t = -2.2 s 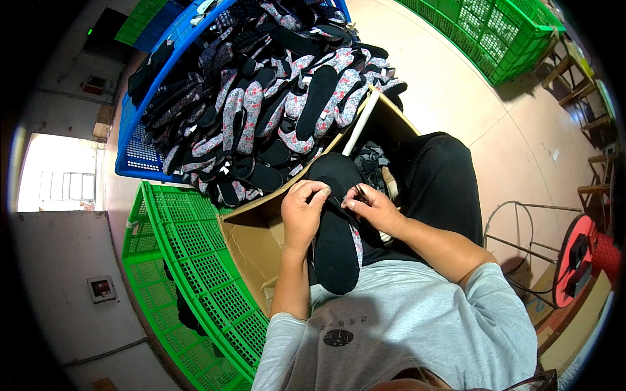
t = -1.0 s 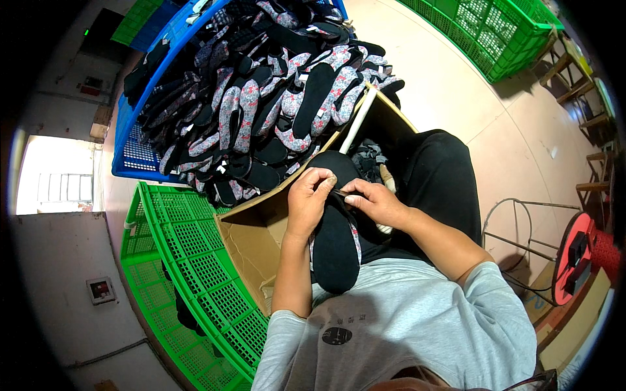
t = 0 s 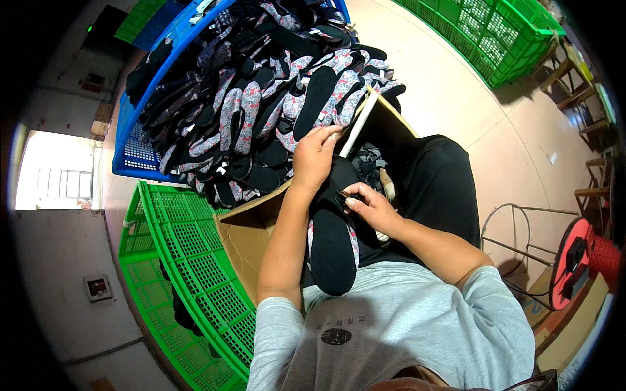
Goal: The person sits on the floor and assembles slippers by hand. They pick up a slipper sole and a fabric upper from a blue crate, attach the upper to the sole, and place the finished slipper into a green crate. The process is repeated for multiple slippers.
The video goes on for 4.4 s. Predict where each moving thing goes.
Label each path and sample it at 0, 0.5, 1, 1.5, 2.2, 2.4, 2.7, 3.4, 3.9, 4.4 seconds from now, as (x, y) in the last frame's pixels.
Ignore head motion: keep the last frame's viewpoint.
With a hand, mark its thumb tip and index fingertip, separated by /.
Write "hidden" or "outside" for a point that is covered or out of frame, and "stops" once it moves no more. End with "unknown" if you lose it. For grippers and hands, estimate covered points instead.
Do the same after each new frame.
black slipper with floral lining: (333, 238) (331, 235) (332, 237) (329, 239) (330, 236) (331, 234) (326, 233) (329, 219) (335, 219) (338, 219)
small black thread snips: (350, 196) (349, 204) (353, 207) (356, 206) (357, 202) (358, 205) (352, 207) (358, 203) (363, 199) (370, 188)
left hand: (334, 137)/(338, 128) (310, 209)/(304, 200) (313, 220)/(301, 214) (297, 232)/(293, 224) (315, 223)/(309, 219) (324, 229)/(315, 214) (317, 228)/(309, 208) (317, 216)/(305, 201) (326, 216)/(311, 204) (334, 220)/(318, 208)
right hand: (348, 202)/(344, 196) (342, 220)/(347, 196) (345, 222)/(348, 198) (353, 218)/(351, 197) (347, 216)/(351, 198) (347, 218)/(351, 200) (344, 224)/(346, 201) (346, 216)/(348, 201) (348, 208)/(353, 196) (355, 193)/(362, 184)

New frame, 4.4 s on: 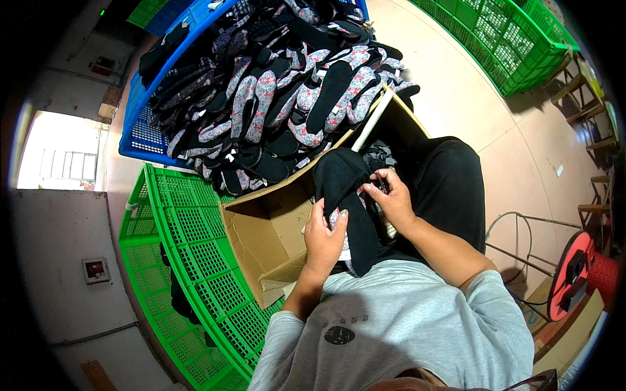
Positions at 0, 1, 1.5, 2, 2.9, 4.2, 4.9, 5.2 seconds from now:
black slipper with floral lining: (347, 213) (313, 201) (319, 198) (322, 200) (322, 196) (354, 200) (350, 201) (346, 202)
small black thread snips: (381, 184) (373, 198) (379, 192) (381, 190) (383, 190) (380, 185) (381, 187) (376, 180)
left hand: (343, 213)/(328, 201) (279, 200)/(280, 201) (329, 200)/(325, 192) (338, 202)/(339, 203) (327, 200)/(323, 194) (353, 193)/(361, 180) (347, 177)/(344, 177) (339, 172)/(337, 175)
right hand: (366, 187)/(373, 180) (356, 211)/(355, 189) (361, 201)/(361, 185) (366, 196)/(366, 186) (378, 175)/(375, 177) (367, 193)/(364, 181) (371, 198)/(364, 183) (376, 183)/(368, 171)

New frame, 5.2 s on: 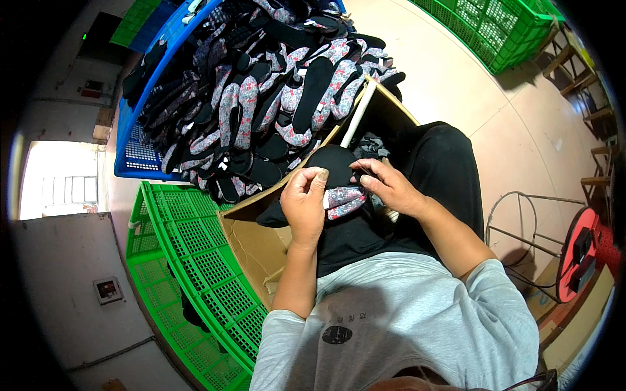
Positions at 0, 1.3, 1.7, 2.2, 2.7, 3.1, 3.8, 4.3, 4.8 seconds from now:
black slipper with floral lining: (335, 201) (349, 210) (349, 210) (352, 209) (352, 210) (353, 210) (354, 209) (353, 197) (335, 177)
small black thread snips: (363, 176) (356, 189) (354, 191) (358, 188) (359, 189) (360, 189) (361, 187) (377, 175) (395, 160)
left hand: (324, 172)/(323, 175) (344, 177)/(344, 177) (345, 175)/(344, 175) (347, 174)/(346, 175) (347, 173)/(345, 174) (347, 172)/(345, 173) (346, 171)/(344, 171) (331, 170)/(321, 152) (341, 197)/(330, 190)
right hand: (362, 179)/(354, 167) (364, 197)/(357, 191) (364, 196)/(357, 189) (368, 193)/(359, 187) (367, 192)/(360, 186) (368, 191)/(360, 186) (367, 190)/(360, 185) (357, 207)/(356, 187) (372, 171)/(377, 163)

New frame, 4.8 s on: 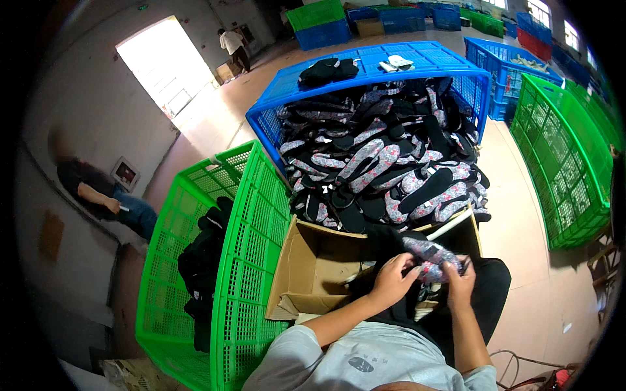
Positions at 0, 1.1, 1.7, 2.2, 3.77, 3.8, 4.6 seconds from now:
black slipper with floral lining: (423, 253) (413, 282) (411, 278) (413, 263) (413, 253) (414, 253) (413, 247)
small black thread snips: (465, 265) (423, 285) (423, 265) (434, 249) (434, 251) (435, 251) (429, 254)
left hand: (418, 269)/(413, 260) (406, 271)/(402, 273) (407, 269)/(402, 268) (405, 275)/(397, 264) (398, 261)/(394, 260) (398, 261)/(393, 260) (395, 247)/(391, 244)
right hand: (447, 263)/(452, 261) (412, 292)/(425, 289) (411, 272)/(416, 269) (418, 253)/(418, 251) (426, 246)/(428, 251) (426, 246)/(428, 251) (418, 251)/(425, 254)

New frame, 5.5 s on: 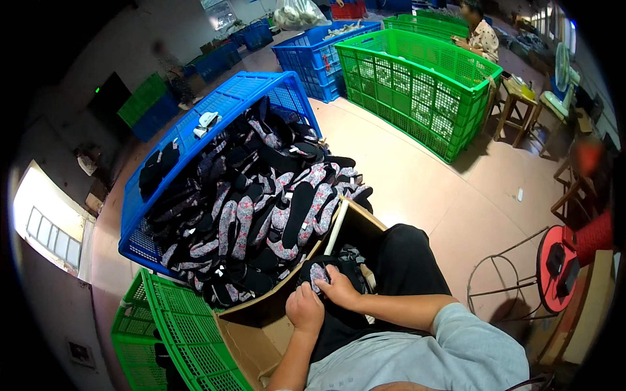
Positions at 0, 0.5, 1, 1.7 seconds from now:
left hand: (314, 292)/(309, 288) (319, 286)/(308, 274) (324, 289)/(312, 275) (322, 289)/(314, 276)
right hand: (315, 280)/(325, 277) (321, 277)/(320, 280) (328, 271)/(329, 271) (330, 276)/(333, 271)

